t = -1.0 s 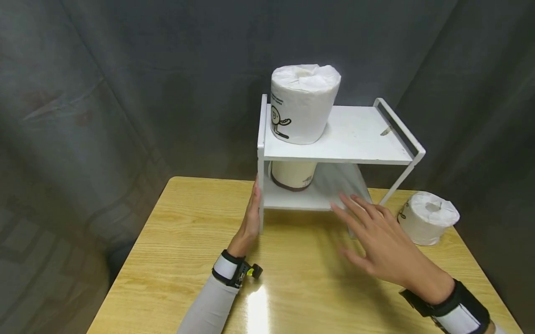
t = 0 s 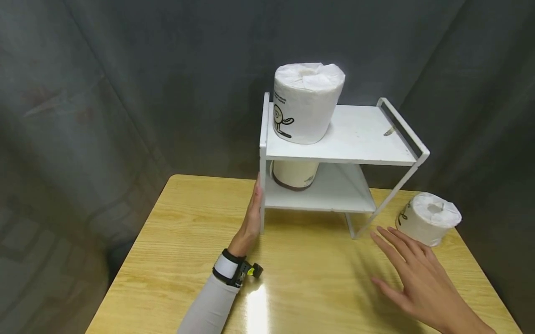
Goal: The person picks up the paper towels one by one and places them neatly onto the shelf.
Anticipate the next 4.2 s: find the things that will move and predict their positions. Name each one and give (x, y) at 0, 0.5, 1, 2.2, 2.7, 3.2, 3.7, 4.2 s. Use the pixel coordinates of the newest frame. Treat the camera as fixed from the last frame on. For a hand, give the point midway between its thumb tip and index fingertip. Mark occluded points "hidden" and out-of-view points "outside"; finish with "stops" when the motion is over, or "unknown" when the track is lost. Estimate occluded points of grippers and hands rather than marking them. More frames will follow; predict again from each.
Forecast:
right hand: (377, 258) (394, 262) (413, 254) (431, 207) (423, 198) (418, 201) (417, 205) (417, 206)

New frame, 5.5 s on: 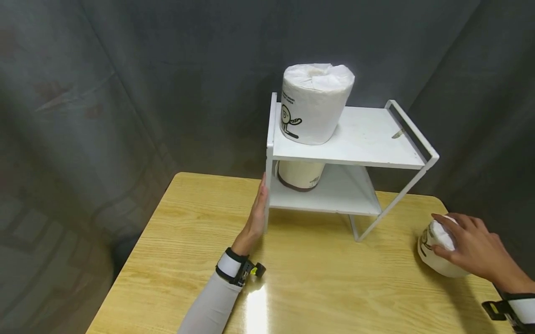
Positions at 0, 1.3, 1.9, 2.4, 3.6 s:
white wrapped paper towel roll with cartoon print: (446, 247) (430, 265) (418, 272) (415, 272) (432, 228)
right hand: (442, 234) (423, 256) (409, 264) (403, 266) (426, 219)

